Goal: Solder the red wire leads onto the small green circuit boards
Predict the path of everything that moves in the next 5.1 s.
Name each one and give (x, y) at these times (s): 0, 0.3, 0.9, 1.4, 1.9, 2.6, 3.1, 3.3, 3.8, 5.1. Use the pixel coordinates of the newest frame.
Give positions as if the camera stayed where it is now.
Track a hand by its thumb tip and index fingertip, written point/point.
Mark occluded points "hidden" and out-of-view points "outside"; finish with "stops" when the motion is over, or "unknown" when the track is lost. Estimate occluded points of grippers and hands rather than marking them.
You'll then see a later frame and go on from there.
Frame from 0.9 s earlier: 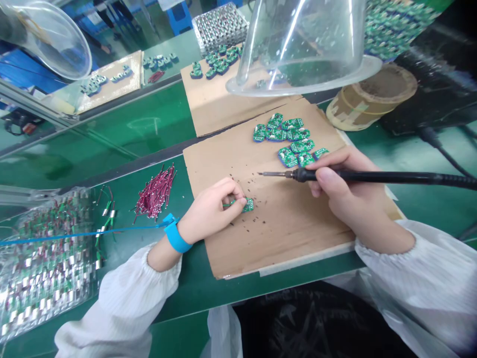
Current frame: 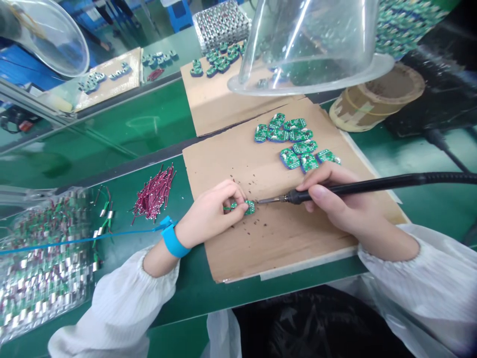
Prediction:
black soldering iron: (337, 190) (336, 191) (335, 200) (338, 195) (337, 194) (333, 195) (330, 197) (329, 197) (329, 197) (351, 186)
right hand: (307, 189)/(306, 194) (306, 191)/(305, 194) (302, 199)/(301, 200) (305, 192)/(304, 196) (303, 191)/(302, 195) (300, 193)/(301, 196) (300, 195)/(300, 196) (298, 197)/(299, 196) (297, 197)/(299, 196) (318, 183)/(322, 185)

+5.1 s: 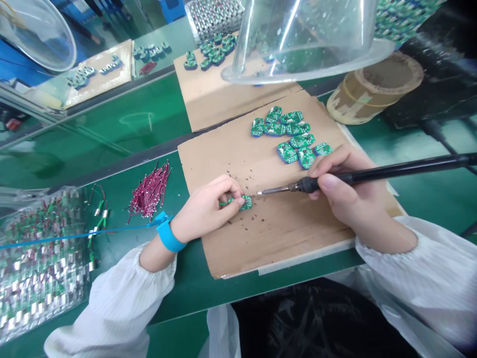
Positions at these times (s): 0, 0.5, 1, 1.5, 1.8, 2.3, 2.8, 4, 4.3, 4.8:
black soldering iron: (349, 178) (335, 185) (330, 187) (341, 178) (343, 176) (341, 176) (330, 170) (282, 161) (272, 166) (279, 190)
small green circuit board: (245, 202) (245, 202) (245, 202) (244, 203) (242, 206) (217, 225) outside stops
left hand: (240, 201)/(240, 202) (240, 201)/(239, 202) (240, 201)/(239, 202) (241, 202)/(239, 203) (240, 201)/(238, 204) (214, 218)/(226, 212) unknown
right hand: (315, 176)/(320, 178) (298, 188)/(302, 188) (294, 192)/(298, 190) (304, 176)/(308, 180) (303, 174)/(307, 178) (303, 173)/(306, 178) (308, 163)/(307, 161) (269, 153)/(258, 142) (263, 160)/(248, 152) (268, 189)/(249, 178)

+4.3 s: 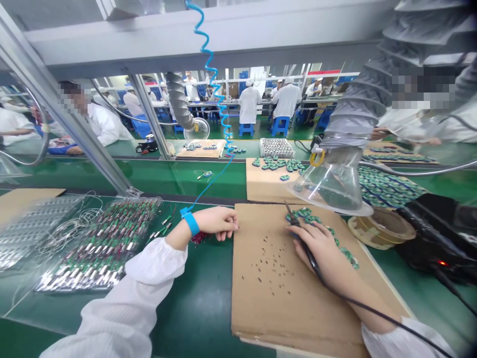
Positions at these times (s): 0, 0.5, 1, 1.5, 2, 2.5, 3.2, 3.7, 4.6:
black soldering iron: (305, 248) (310, 269) (312, 272) (306, 279) (325, 279) (339, 278) (364, 276) (355, 273) (335, 281)
small green circuit board: hidden (297, 257) (299, 261) (289, 267) (286, 269) (286, 269) (286, 269) (287, 268) (283, 260)
left hand: (239, 228)/(236, 229) (278, 261)/(269, 261) (276, 259)/(272, 262) (277, 261)/(271, 263) (278, 263)/(273, 266) (277, 257)/(273, 263) (273, 271)/(270, 274) (277, 270)/(273, 274) (273, 259)/(271, 263)
right hand: (299, 240)/(288, 229) (300, 265)/(287, 248) (311, 281)/(289, 253) (294, 278)/(282, 256) (305, 272)/(296, 256) (315, 269)/(314, 255) (342, 265)/(344, 269) (343, 264)/(340, 263) (312, 269)/(301, 257)

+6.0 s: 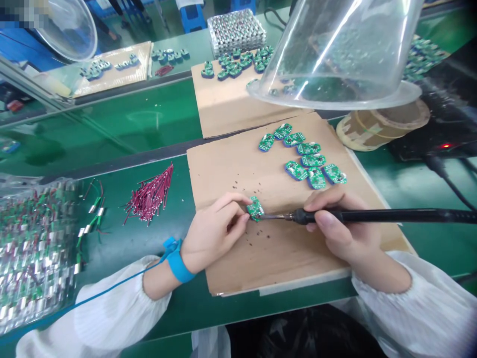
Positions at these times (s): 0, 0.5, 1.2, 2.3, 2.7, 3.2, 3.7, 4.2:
black soldering iron: (347, 216) (341, 219) (340, 220) (338, 213) (351, 206) (342, 209) (338, 211) (330, 212)
right hand: (313, 213)/(310, 213) (304, 217)/(303, 214) (303, 217)/(304, 214) (301, 212)/(302, 212) (327, 200)/(325, 198) (309, 201)/(309, 200) (303, 206)/(303, 203) (297, 209)/(297, 203)

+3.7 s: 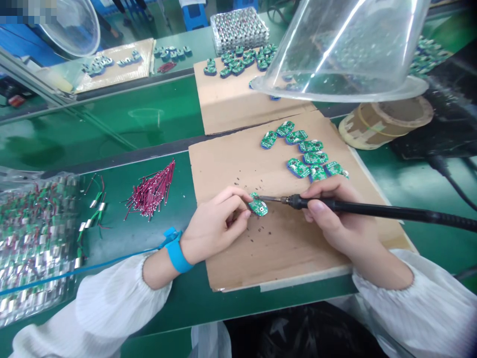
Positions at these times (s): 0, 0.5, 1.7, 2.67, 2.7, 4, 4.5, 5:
black soldering iron: (341, 207) (333, 208) (333, 209) (326, 208) (326, 209) (351, 198) (354, 211) (346, 217)
right hand: (306, 201)/(306, 198) (299, 205)/(300, 199) (299, 205)/(299, 199) (296, 207)/(296, 200) (295, 207)/(295, 200) (318, 196)/(333, 180) (317, 205)/(321, 203) (307, 216)/(310, 211)

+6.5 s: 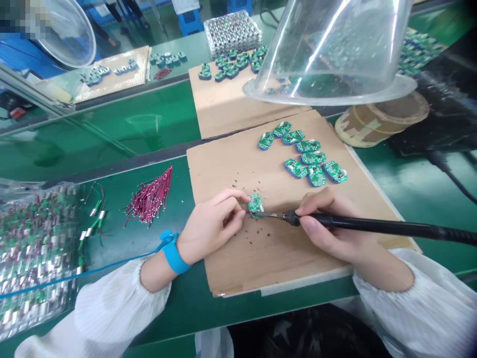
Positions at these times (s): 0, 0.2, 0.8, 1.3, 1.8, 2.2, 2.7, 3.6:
black soldering iron: (335, 222) (338, 219) (339, 217) (347, 211) (338, 217) (339, 218) (351, 206) (298, 215)
small green circuit board: (255, 206) (255, 206) (255, 206) (255, 207) (255, 206) (255, 206) (258, 209) (240, 213)
red wire lead: (244, 212) (243, 212) (243, 211) (242, 212) (241, 213) (243, 213) (242, 214) (241, 192)
left hand: (241, 213)/(238, 222) (241, 214)/(237, 222) (241, 212)/(235, 221) (242, 212)/(239, 222) (242, 214)/(240, 221) (243, 215)/(241, 221) (245, 220)/(247, 222) (108, 203)/(104, 207)
right hand: (298, 221)/(301, 215) (300, 217)/(302, 212) (302, 213)/(304, 211) (313, 203)/(313, 205) (305, 211)/(307, 212) (302, 214)/(304, 213) (320, 199)/(316, 196) (281, 222)/(277, 213)

